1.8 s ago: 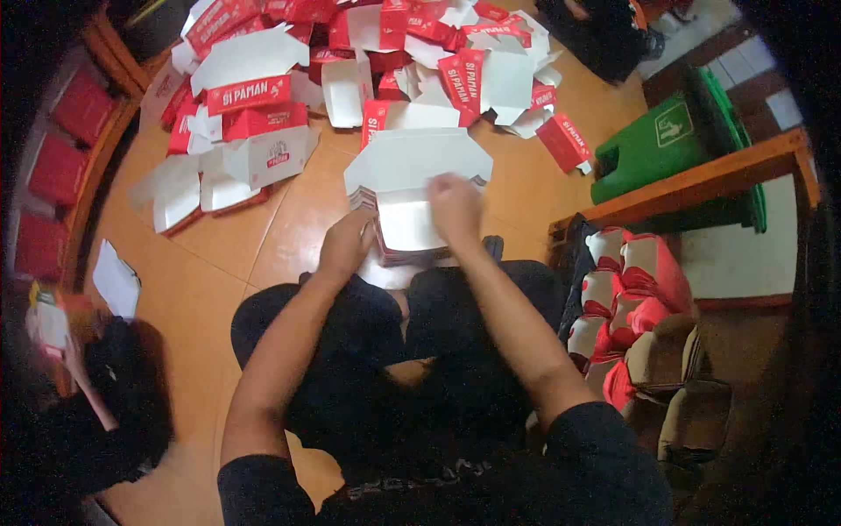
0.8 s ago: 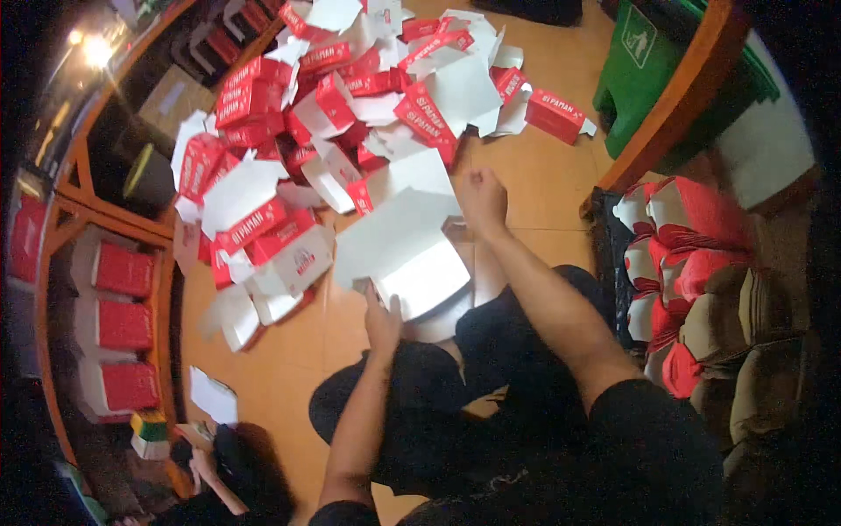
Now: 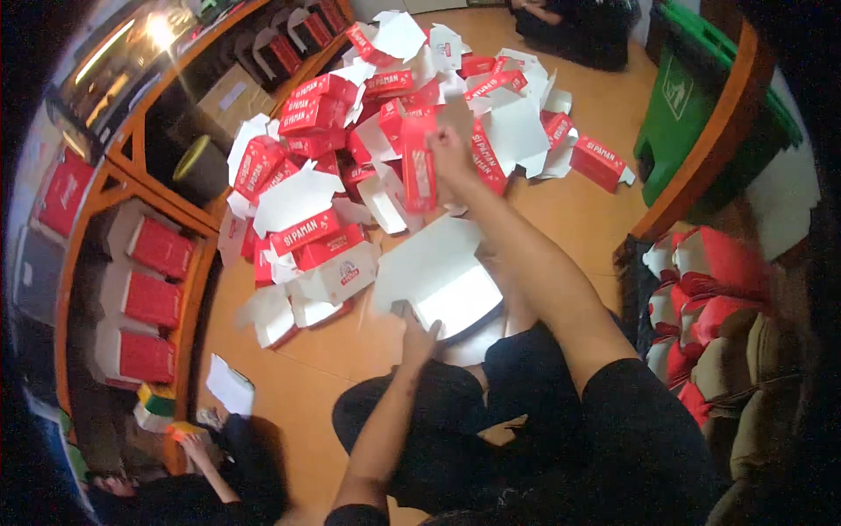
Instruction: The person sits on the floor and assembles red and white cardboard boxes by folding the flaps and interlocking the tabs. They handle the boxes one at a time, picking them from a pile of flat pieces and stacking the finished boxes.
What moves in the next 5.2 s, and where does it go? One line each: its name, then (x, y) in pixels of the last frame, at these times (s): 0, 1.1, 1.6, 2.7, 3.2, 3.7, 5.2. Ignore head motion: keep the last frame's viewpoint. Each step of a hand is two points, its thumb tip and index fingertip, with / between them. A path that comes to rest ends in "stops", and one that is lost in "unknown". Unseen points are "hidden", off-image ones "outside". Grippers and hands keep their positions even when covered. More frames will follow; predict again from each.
stack of nested red and white boxes: (444, 283) hidden (444, 303) (488, 307) (492, 299) (489, 292) (429, 305)
red and white cardboard box: (427, 155) (401, 300) (461, 241) (473, 272) (478, 275) (470, 272) (401, 303)
red and white cardboard box: (384, 200) (384, 200) (384, 200) (384, 200) (384, 200) (384, 200) (293, 193)
left hand: (434, 324)/(403, 306) (336, 304)/(340, 290) (432, 338)/(440, 321) (466, 331)/(473, 324) (454, 317)/(454, 303) (443, 300)/(438, 301) (338, 317)/(300, 316)
right hand: (420, 144)/(424, 150) (439, 273)/(441, 250) (481, 262)/(484, 244) (483, 271)/(488, 257) (459, 300)/(472, 299) (506, 254)/(516, 247) (377, 201)/(347, 177)

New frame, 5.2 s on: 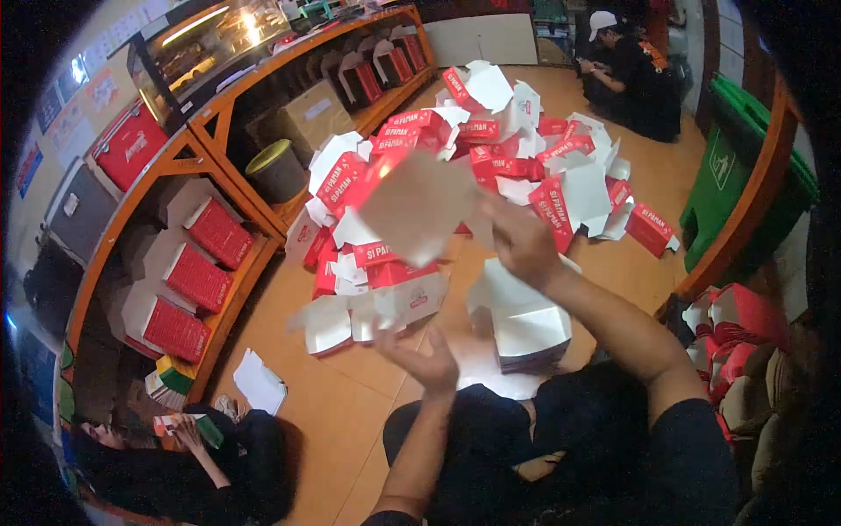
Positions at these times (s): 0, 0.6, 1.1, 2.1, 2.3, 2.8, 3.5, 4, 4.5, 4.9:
stack of nested red and white boxes: (526, 322) (526, 322) (524, 332) (522, 344) (528, 345) (528, 337) (534, 335) (541, 338) (530, 339) (529, 331)
red and white cardboard box: (414, 204) (500, 402) (496, 321) (522, 292) (530, 295) (534, 301) (512, 301) (518, 307) (518, 301) (519, 284)
left hand: (430, 325)/(395, 317) (432, 421)/(430, 393) (448, 359)/(436, 333) (508, 356)/(508, 345) (518, 357)/(519, 346) (523, 357)/(528, 348) (507, 340)/(509, 329) (508, 333)/(502, 325) (497, 327)/(484, 317) (426, 296)/(415, 290)
right hand: (495, 226)/(476, 200) (515, 342)/(496, 329) (577, 308)/(564, 291) (569, 292)/(579, 283) (576, 284)/(584, 275) (579, 282)/(586, 273) (512, 318)/(526, 321) (577, 288)/(584, 287) (570, 306)/(572, 314) (568, 298)/(572, 295)

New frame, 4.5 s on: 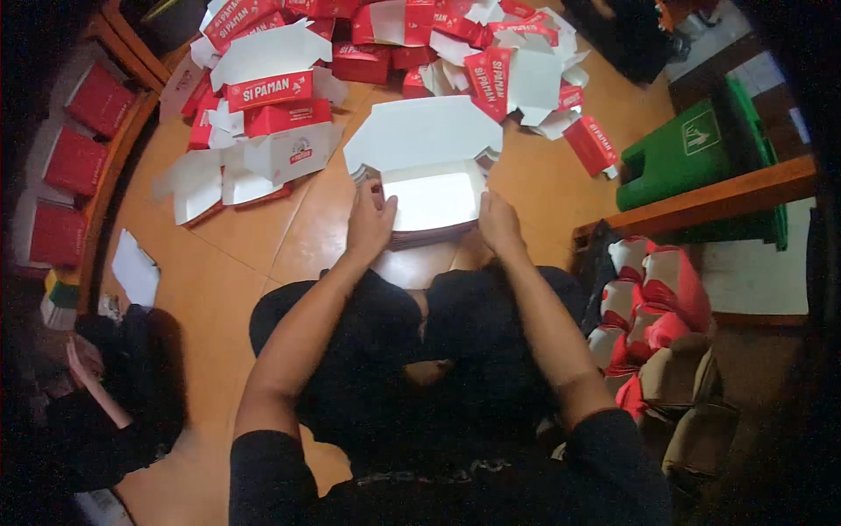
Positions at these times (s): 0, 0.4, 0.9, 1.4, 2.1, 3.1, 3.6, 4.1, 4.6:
red and white cardboard box: (427, 174) (436, 150) (436, 150) (436, 150) (436, 150) hidden hidden hidden hidden
red and white cardboard box: (271, 76) (271, 76) (268, 70) (362, 209) (423, 281) (445, 148) (453, 158) stops
left hand: (392, 199)/(377, 185) (306, 152)/(294, 143) (256, 103)/(248, 100) (342, 280)/(350, 270) (381, 281)/(375, 256) (399, 227)/(399, 217) (406, 226)/(405, 219) (405, 224)/(407, 216) (398, 207)/(402, 193)
right hand: (485, 192)/(485, 202) (484, 183)/(489, 180) (492, 182)/(503, 170) (436, 182)/(426, 158) (471, 254)/(447, 230) (482, 166)/(485, 133) (489, 161)/(505, 142) (404, 176)/(424, 182) (408, 177)/(426, 192)

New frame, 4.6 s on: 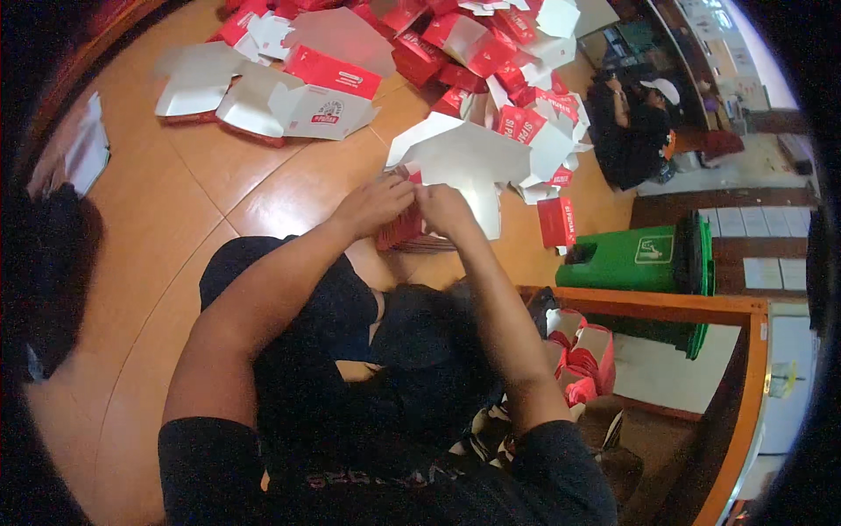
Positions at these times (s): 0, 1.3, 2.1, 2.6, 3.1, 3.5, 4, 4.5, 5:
stack of nested red and white boxes: (427, 226) (441, 200) (441, 200) (441, 200) (441, 200) (441, 200) (441, 200) (425, 227) (421, 225)
red and white cardboard box: (463, 184) (441, 181) (441, 181) (441, 181) (441, 181) (441, 181) (441, 181) hidden hidden
red and white cardboard box: (328, 92) (319, 95) (340, 180) (345, 262) (369, 282) (430, 275) (518, 199) (470, 175) (469, 190)
left hand: (395, 206)/(404, 195) (300, 93)/(275, 76) (221, 136)/(243, 116) (222, 242)/(234, 217) (306, 235)/(312, 220) (390, 214)/(389, 200) (429, 173)/(434, 159) (398, 219)/(413, 214) (402, 219)/(413, 220)
right hand: (419, 184)/(424, 204) (498, 224)/(508, 219) (389, 247)/(434, 189) (422, 241)/(410, 227) (428, 246)/(415, 225) (505, 257)/(477, 227) (519, 206)/(524, 198) (485, 200)/(501, 178) (491, 205)/(508, 189)

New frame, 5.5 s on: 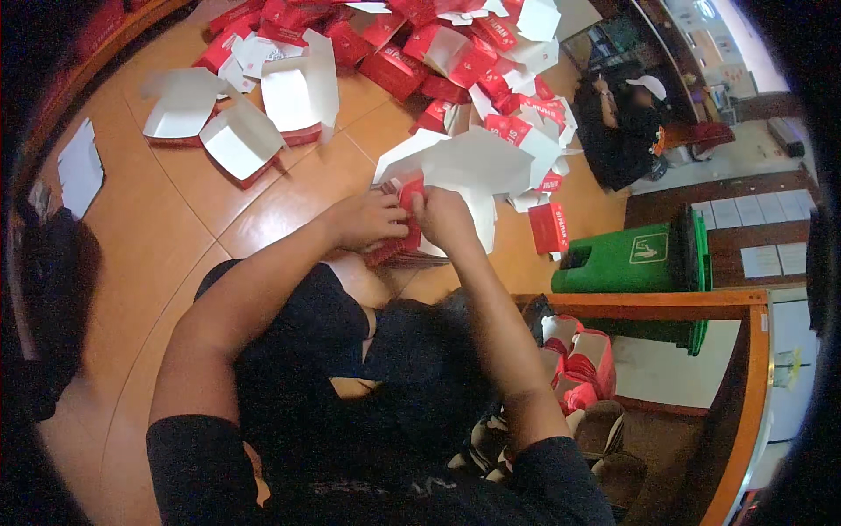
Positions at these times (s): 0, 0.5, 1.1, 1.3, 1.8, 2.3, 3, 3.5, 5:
stack of nested red and white boxes: (418, 243) (423, 240) (434, 236) (456, 224) (456, 224) (456, 224) (456, 224) (456, 224) (420, 239)
red and white cardboard box: (463, 191) (450, 191) (445, 201) (465, 195) (465, 195) (465, 195) (465, 195) (465, 195) hidden
red and white cardboard box: (243, 141) (243, 141) (243, 141) (243, 141) (272, 153) (321, 253) (395, 317) (457, 259) (467, 189)
left hand: (384, 239)/(397, 229) (384, 215)/(395, 205) (409, 211)/(400, 190) (373, 178)/(366, 164) (255, 115)/(256, 116) (186, 253)/(63, 237) (337, 303)/(337, 256) (418, 230)/(416, 188) (396, 240)/(403, 231)
right hand: (413, 193)/(424, 203) (399, 198)/(410, 211) (478, 234)/(482, 230) (491, 238)/(492, 231) (454, 243)/(466, 226) (385, 229)/(387, 200) (462, 292)/(433, 268) (480, 242)/(496, 228) (426, 191)/(432, 200)

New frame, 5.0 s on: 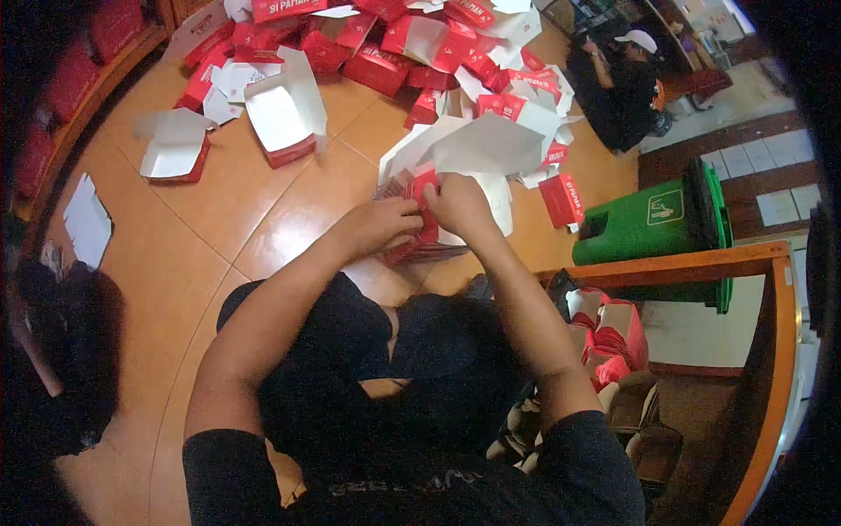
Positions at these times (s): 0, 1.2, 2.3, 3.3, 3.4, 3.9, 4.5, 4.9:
stack of nested red and white boxes: (431, 234) (460, 223) (460, 223) (460, 223) (460, 223) (437, 239) (438, 247) (428, 246)
red and white cardboard box: (284, 114) (284, 114) (265, 173) (374, 218) (448, 231) (473, 167) (480, 189) (475, 183)
left hand: (407, 238)/(413, 229) (364, 147)/(356, 134) (226, 203)/(250, 181) (321, 213)/(335, 207) (417, 206)/(415, 181) (403, 234)/(416, 223) (409, 237)/(423, 231) (411, 237)/(426, 232)
right hand: (429, 185)/(438, 193) (509, 220)/(507, 217) (371, 252)/(419, 195) (446, 270)/(451, 240) (498, 215)/(505, 212) (490, 196)/(505, 174) (499, 206)/(511, 199) (455, 185)/(460, 191)

